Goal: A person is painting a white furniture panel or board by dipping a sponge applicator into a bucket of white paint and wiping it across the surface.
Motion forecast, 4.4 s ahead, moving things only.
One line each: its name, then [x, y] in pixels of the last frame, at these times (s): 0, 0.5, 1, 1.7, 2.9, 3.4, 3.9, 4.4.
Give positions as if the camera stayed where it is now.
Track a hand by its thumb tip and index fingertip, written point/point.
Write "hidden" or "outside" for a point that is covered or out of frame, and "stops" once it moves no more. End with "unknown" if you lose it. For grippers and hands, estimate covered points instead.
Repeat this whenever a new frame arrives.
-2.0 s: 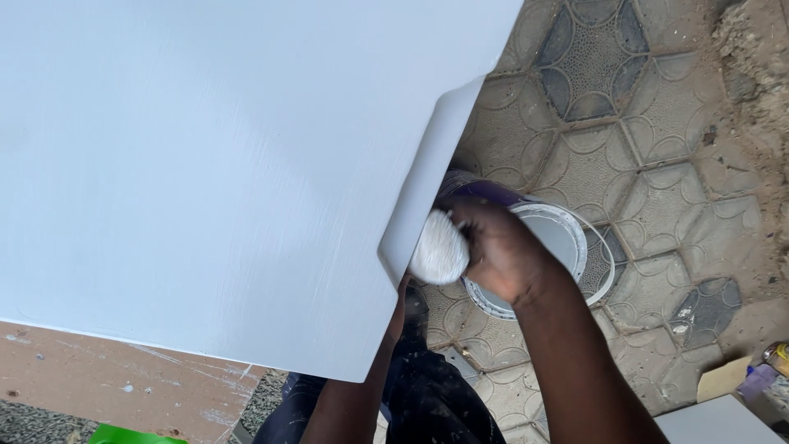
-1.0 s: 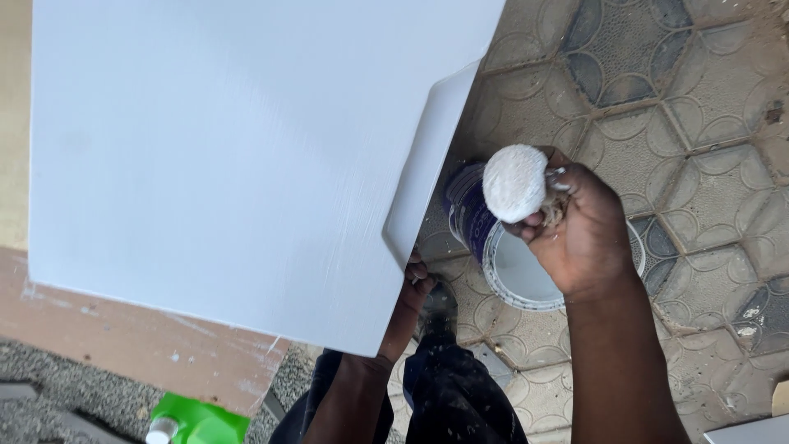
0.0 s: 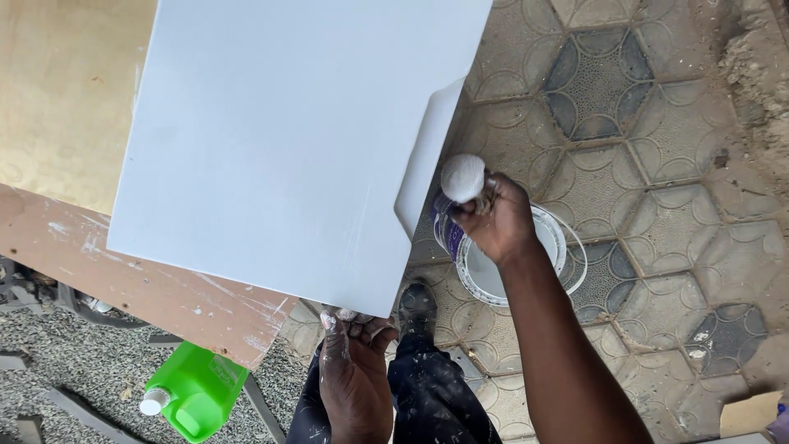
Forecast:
white sponge paint applicator: [464, 179] [468, 124] [493, 119] [492, 246] hidden [500, 249] [492, 273] [498, 266]
left hand: [327, 322]/[356, 299] [334, 318]/[378, 306] [336, 315]/[374, 298] [362, 305]/[382, 309] [285, 323]/[305, 318] [103, 277]/[119, 276] [101, 253]/[116, 260] [116, 190]/[125, 254]
right hand: [483, 178]/[486, 189] [465, 101]/[452, 104] [506, 127]/[502, 106] [509, 242]/[518, 223] [500, 228]/[502, 233] [514, 240]/[519, 242] [498, 258]/[501, 257] [505, 240]/[494, 236]

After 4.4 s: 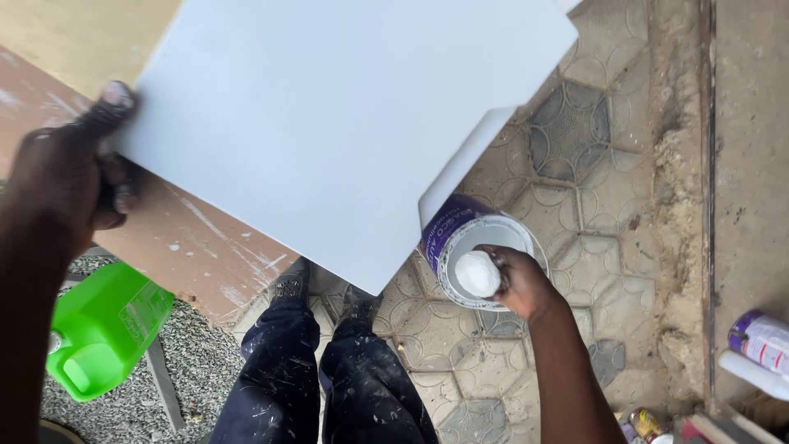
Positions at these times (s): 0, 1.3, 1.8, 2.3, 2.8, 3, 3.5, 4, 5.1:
white sponge paint applicator: [478, 274] [475, 78] [347, 248] [442, 115] [532, 2] [400, 165] [460, 65] outside [391, 124]
left hand: [125, 81]/[115, 160] [139, 80]/[128, 165] [142, 75]/[96, 176] [133, 84]/[121, 154] [130, 82]/[122, 153] [118, 74]/[110, 150] [126, 81]/[120, 156] [115, 80]/[111, 159] [106, 75]/[102, 158]
right hand: [493, 251]/[480, 246] [480, 73]/[495, 61] [349, 277]/[336, 243] [444, 112]/[456, 111] outside [409, 177]/[419, 172] [471, 57]/[476, 54] outside [415, 147]/[411, 129]

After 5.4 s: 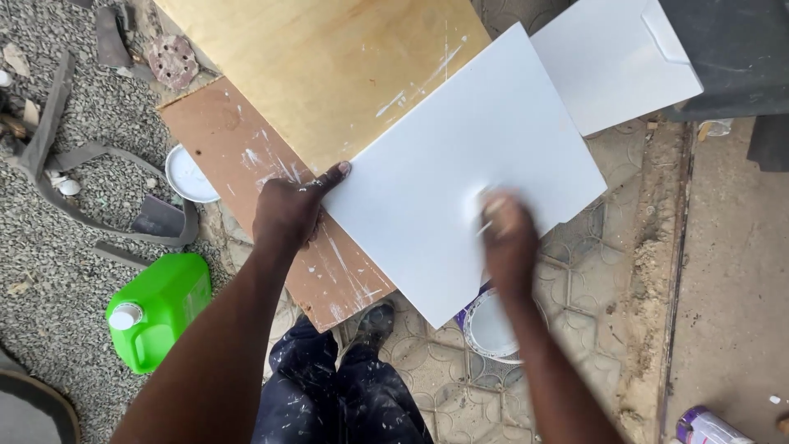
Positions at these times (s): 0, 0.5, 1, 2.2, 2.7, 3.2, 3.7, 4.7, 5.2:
white sponge paint applicator: [483, 205] [566, 127] [415, 340] [492, 312] [482, 322] [494, 285] [449, 214] [401, 268] [411, 246]
left hand: [336, 167]/[313, 212] [350, 170]/[308, 225] [355, 173]/[322, 235] [314, 172]/[320, 220] [323, 183]/[324, 232] [339, 176]/[323, 227] [331, 170]/[314, 224] [336, 169]/[305, 225] [336, 170]/[322, 226]
right hand: [490, 210]/[496, 202] [574, 129]/[579, 122] [424, 350]/[439, 336] [494, 305]/[493, 302] [494, 323]/[492, 322] [517, 285]/[501, 262] [454, 221]/[452, 214] [404, 288]/[400, 260] [412, 249]/[410, 250]

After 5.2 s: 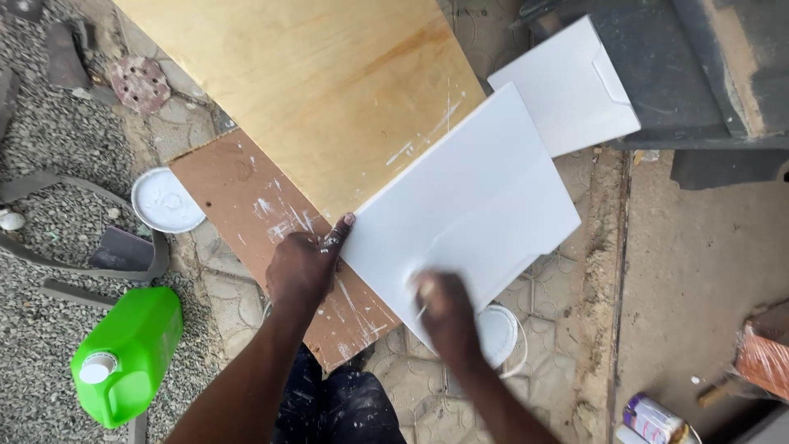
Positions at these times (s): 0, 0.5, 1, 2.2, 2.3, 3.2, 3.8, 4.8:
white sponge paint applicator: [418, 280] [465, 234] [544, 158] [553, 130] [539, 141] [573, 185] [458, 193] [480, 327]
left hand: [350, 214]/[336, 267] [345, 212]/[331, 264] [344, 215]/[326, 261] [345, 218]/[330, 265] [345, 216]/[330, 264] [350, 212]/[335, 266] [347, 218]/[334, 269] [448, 428]/[456, 388]
right hand: [419, 282]/[417, 283] [470, 236]/[474, 228] [543, 159]/[546, 151] [556, 129]/[559, 119] [544, 140]/[545, 133] [578, 173]/[575, 175] [458, 189]/[463, 186] [480, 327]/[476, 320]

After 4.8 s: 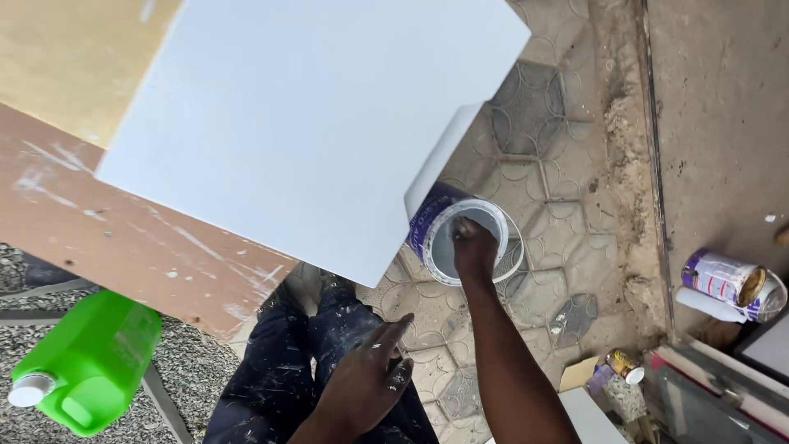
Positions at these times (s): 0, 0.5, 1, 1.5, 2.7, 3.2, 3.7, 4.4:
white sponge paint applicator: [457, 231] [451, 235] [444, 240] [451, 246] hidden [445, 260] [465, 256] [235, 38]
left hand: [409, 363]/[412, 313] [412, 345]/[392, 304] [421, 337]/[416, 316] [424, 326]/[426, 312] [423, 295]/[409, 280] [425, 279]/[420, 268] [433, 278]/[428, 264] [48, 15]/[37, 82]
right hand: [456, 230]/[451, 224] [446, 224]/[445, 230] [458, 246]/[454, 235] [464, 240]/[458, 242] [449, 231]/[443, 231] [457, 251]/[447, 248] [472, 241]/[463, 246] [232, 43]/[236, 10]

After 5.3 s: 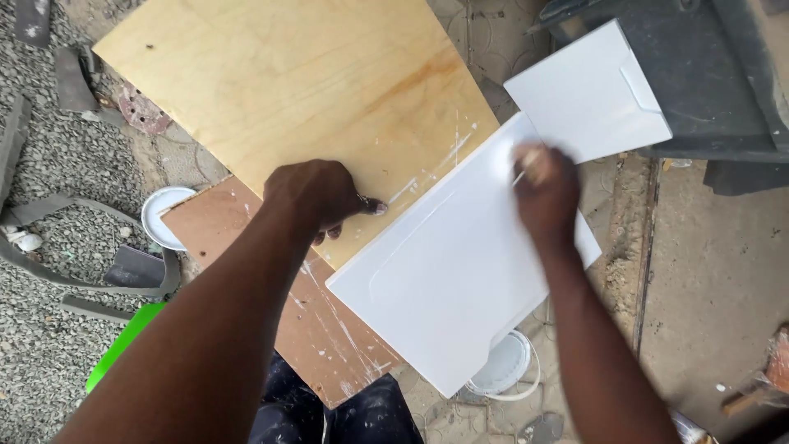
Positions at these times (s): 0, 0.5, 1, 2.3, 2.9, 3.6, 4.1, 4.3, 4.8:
white sponge paint applicator: [513, 160] [362, 300] [369, 289] [557, 92] [297, 371] [529, 361] [495, 375] [492, 351] hidden
left hand: [383, 206]/[343, 235] [383, 206]/[336, 237] [379, 204]/[339, 229] [382, 207]/[335, 232] [380, 177]/[333, 236] [393, 421]/[430, 381] outside/[481, 430] outside/[476, 425] outside/[467, 420]
right hand: [516, 156]/[522, 150] [373, 328]/[359, 297] [374, 300]/[367, 290] [557, 87]/[568, 76] [300, 373]/[297, 354] [545, 380]/[540, 359] [499, 374]/[500, 369] [492, 348]/[487, 345] [479, 336]/[476, 334]

